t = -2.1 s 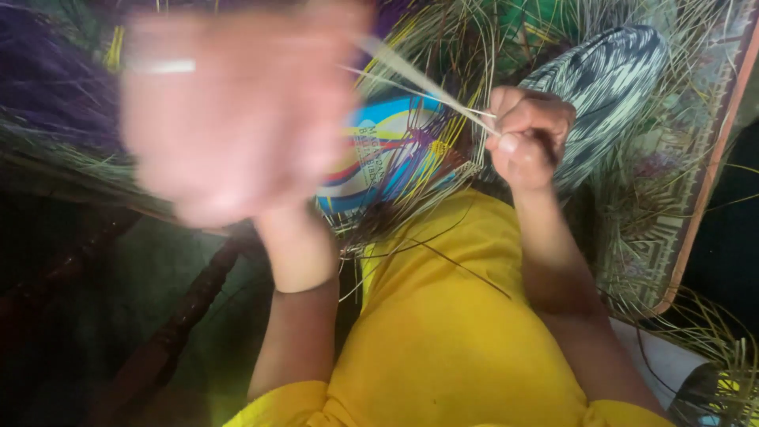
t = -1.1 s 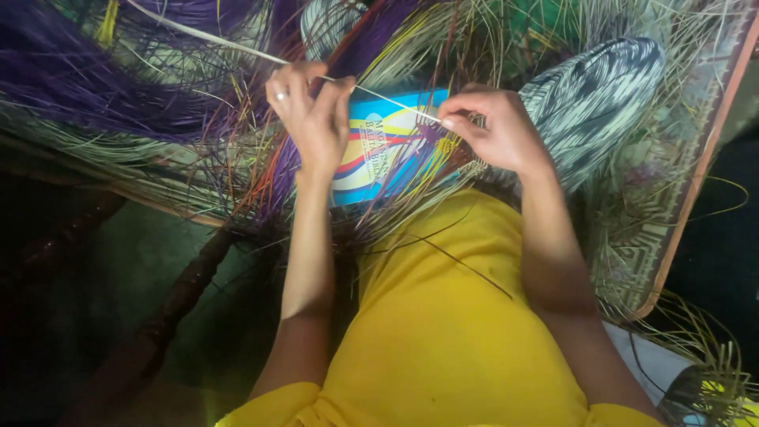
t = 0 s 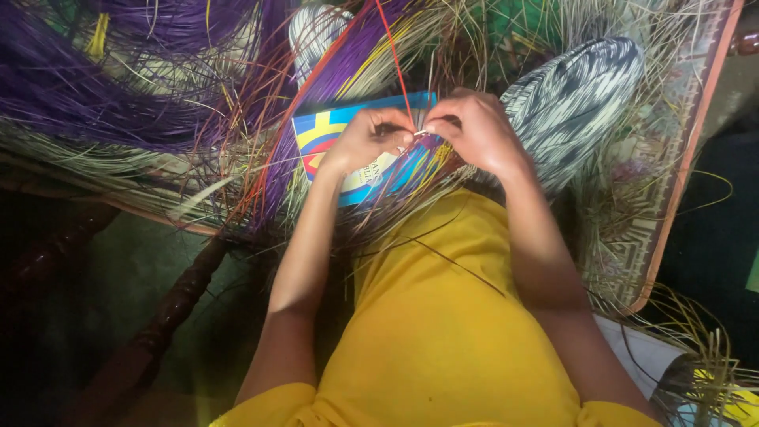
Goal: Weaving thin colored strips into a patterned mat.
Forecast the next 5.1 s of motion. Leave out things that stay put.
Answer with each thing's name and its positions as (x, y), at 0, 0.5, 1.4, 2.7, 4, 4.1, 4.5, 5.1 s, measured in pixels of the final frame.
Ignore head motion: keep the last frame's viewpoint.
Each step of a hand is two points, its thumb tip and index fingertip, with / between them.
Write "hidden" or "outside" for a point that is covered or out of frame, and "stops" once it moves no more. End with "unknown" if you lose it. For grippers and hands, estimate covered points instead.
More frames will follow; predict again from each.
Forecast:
small woven mat piece with loose colored strips: (428, 142) (433, 148) (430, 144) (435, 165) (432, 148) (430, 144) (412, 134) (411, 135)
thin cream weaving strip: (302, 157) (295, 158) (285, 184) hidden (290, 174) (288, 176) (286, 173) (283, 168)
left hand: (409, 141)/(411, 129) (415, 144)/(419, 136) (410, 136)/(419, 137) (415, 169)/(427, 162) (418, 147)/(424, 140) (419, 143)/(424, 137) (397, 135)/(406, 126) (400, 128)/(409, 127)
right hand: (433, 124)/(425, 124) (439, 133)/(430, 137) (435, 132)/(428, 131) (481, 106)/(465, 104) (443, 143)/(429, 128) (433, 150)/(426, 127) (408, 135)/(403, 114) (417, 127)/(408, 125)

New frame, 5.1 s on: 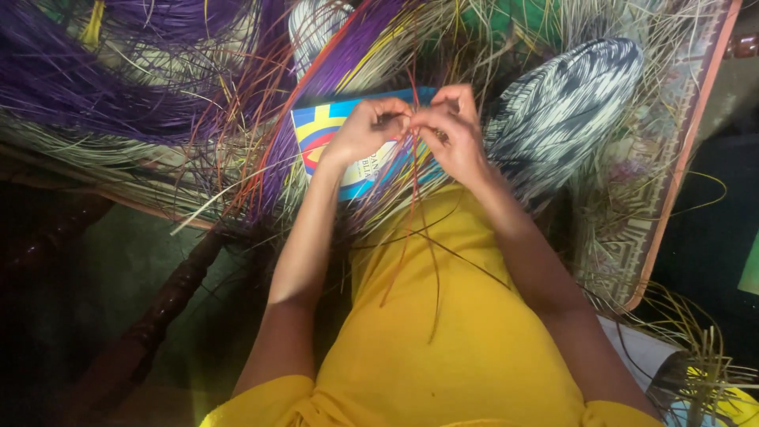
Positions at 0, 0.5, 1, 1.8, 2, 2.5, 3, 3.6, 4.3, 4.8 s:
small woven mat piece with loose colored strips: (413, 130) (414, 131) (412, 128) (421, 134) (426, 134) (436, 131) (436, 132) (433, 130) (427, 132) (427, 135)
thin cream weaving strip: (282, 163) (284, 163) (282, 166) (289, 168) (289, 169) (290, 188) (288, 196) (289, 205) (301, 205) (303, 206)
left hand: (401, 123)/(411, 122) (401, 119)/(410, 119) (403, 124)/(409, 121) (418, 136)/(419, 123) (419, 131)/(421, 111) (416, 129)/(417, 125) (417, 131)/(421, 116) (427, 123)/(422, 121) (418, 115)/(422, 113) (421, 118)/(420, 119)
right hand: (419, 122)/(410, 120) (412, 120)/(411, 110) (416, 127)/(406, 132) (419, 115)/(417, 114) (416, 117)/(411, 105) (436, 99)/(444, 110) (423, 114)/(415, 91) (440, 119)/(435, 116) (433, 121)/(424, 126) (434, 122)/(424, 123)

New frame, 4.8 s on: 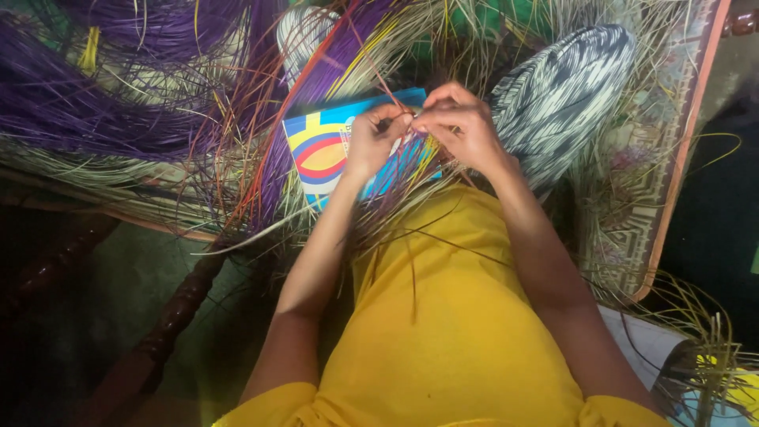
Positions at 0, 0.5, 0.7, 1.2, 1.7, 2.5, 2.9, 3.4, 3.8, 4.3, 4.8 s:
small woven mat piece with loose colored strips: (417, 135) (424, 134) (424, 135) (415, 134) (416, 135) (417, 130) (406, 134) (415, 127) (430, 132) (432, 134) (438, 134)
thin cream weaving strip: (299, 212) (303, 213) (302, 231) hidden hidden hidden hidden hidden hidden hidden hidden
left hand: (411, 119)/(410, 120) (418, 131)/(415, 120) (417, 123)/(413, 125) (399, 117)/(406, 113) (404, 117)/(407, 115) (407, 112)/(400, 119) (408, 116)/(406, 127) (416, 127)/(396, 107) (427, 133)/(392, 120) (430, 130)/(411, 124) (432, 137)/(426, 124)
right hand: (423, 122)/(412, 123) (421, 112)/(416, 109) (419, 114)/(414, 103) (421, 121)/(410, 124) (419, 131)/(409, 121) (422, 115)/(424, 111) (408, 155)/(403, 140) (408, 125)/(409, 101) (415, 116)/(419, 116) (417, 115)/(419, 110) (431, 112)/(416, 101)

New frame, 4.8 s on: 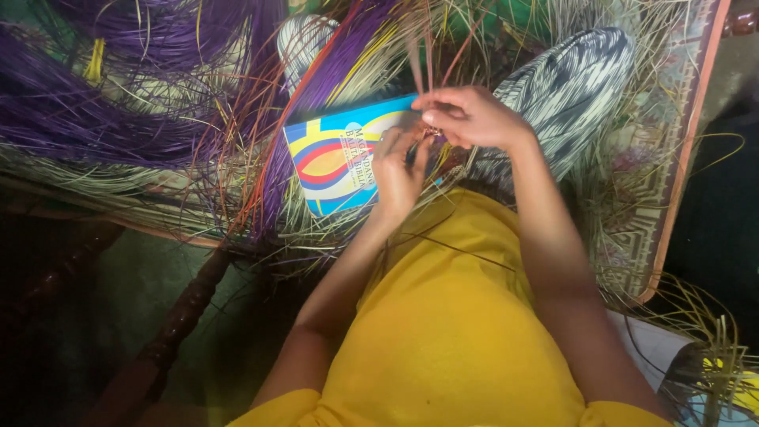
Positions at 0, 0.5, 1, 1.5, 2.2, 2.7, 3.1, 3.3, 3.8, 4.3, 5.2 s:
small woven mat piece with loose colored strips: (435, 140) (416, 141) (413, 146) (402, 139) (399, 130) (403, 138) (400, 139) (402, 134) (396, 153) stops
left hand: (430, 142)/(423, 130) (392, 140)/(386, 119) (389, 140)/(389, 129) (380, 133)/(378, 121) (379, 119)/(370, 109) (410, 157)/(372, 115) (347, 172)/(345, 183) (320, 172)/(324, 166) (379, 150)/(370, 153) (360, 91)/(352, 67) (208, 101)/(200, 90)
right hand: (429, 118)/(414, 107) (421, 96)/(420, 96) (467, 3)/(472, 27) (401, 90)/(402, 80) (413, 117)/(383, 87) (407, 125)/(387, 113) (402, 120)/(391, 116) (413, 117)/(396, 110) (408, 152)/(402, 140) (362, 80)/(360, 78) (537, 86)/(531, 77)

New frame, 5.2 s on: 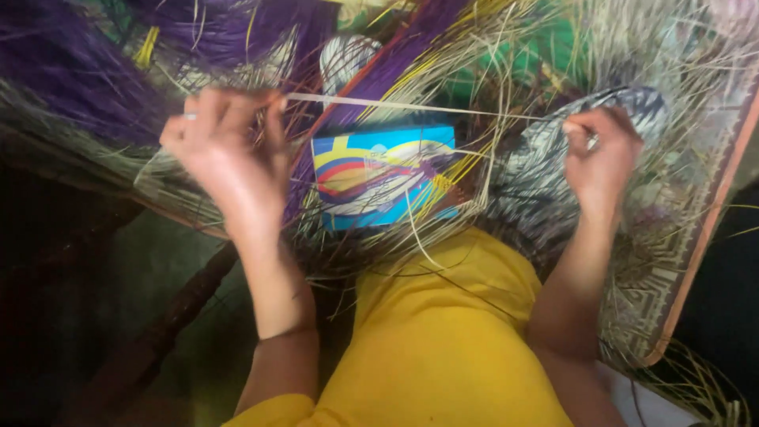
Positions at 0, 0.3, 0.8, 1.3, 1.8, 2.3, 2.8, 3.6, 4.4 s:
small woven mat piece with loose colored strips: (432, 176) (432, 176) (455, 173) (456, 165) (471, 163) (481, 161) (485, 159) (486, 166) (430, 159)
thin cream weaving strip: (421, 108) (408, 129) (459, 139) (455, 148) (461, 144) (474, 145) (483, 144) (483, 149) (426, 145)
left hand: (282, 103)/(279, 93) (388, 127)/(387, 125) (438, 162)/(435, 158) (444, 163)/(436, 157) (467, 160)/(455, 157) (457, 142)/(465, 135) (473, 149)/(474, 141) (478, 154)/(479, 145) (415, 153)/(425, 144)
right hand: (577, 132)/(573, 122) (440, 139)/(425, 112) (470, 153)/(471, 148) (464, 157)/(459, 146) (468, 150)/(460, 149) (487, 148)/(480, 144) (497, 142)/(492, 142) (499, 148)/(490, 145) (431, 152)/(428, 149)

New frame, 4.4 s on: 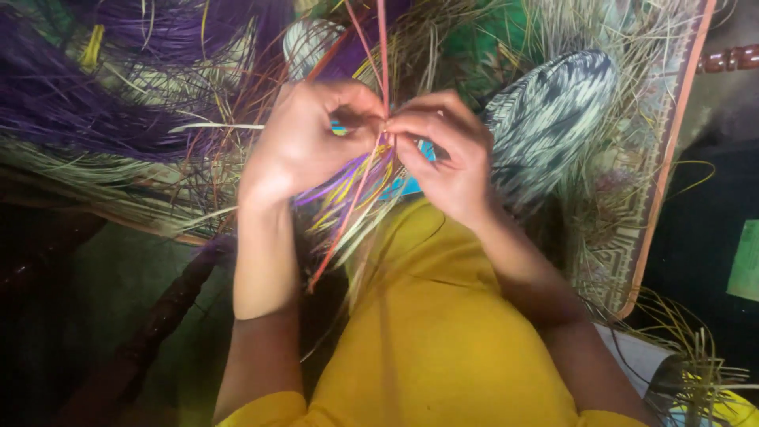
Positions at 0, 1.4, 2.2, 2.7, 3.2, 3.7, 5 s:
small woven mat piece with loose colored strips: (388, 142) (403, 132) (399, 136) (406, 134) stops
thin cream weaving strip: (384, 127) (393, 118) (394, 124) (397, 120) (405, 119) (402, 120) (400, 115)
left hand: (374, 137)/(383, 126) (393, 125)/(397, 113) (389, 127)/(394, 125) (395, 126)/(391, 117) (399, 123)/(399, 119) (398, 120)/(398, 120) (394, 120)/(393, 122)
right hand: (391, 135)/(386, 131) (396, 105)/(400, 110) (403, 134)/(396, 134) (397, 108)/(394, 106) (416, 118)/(412, 114) (409, 131)/(401, 104) (411, 109)/(408, 106)

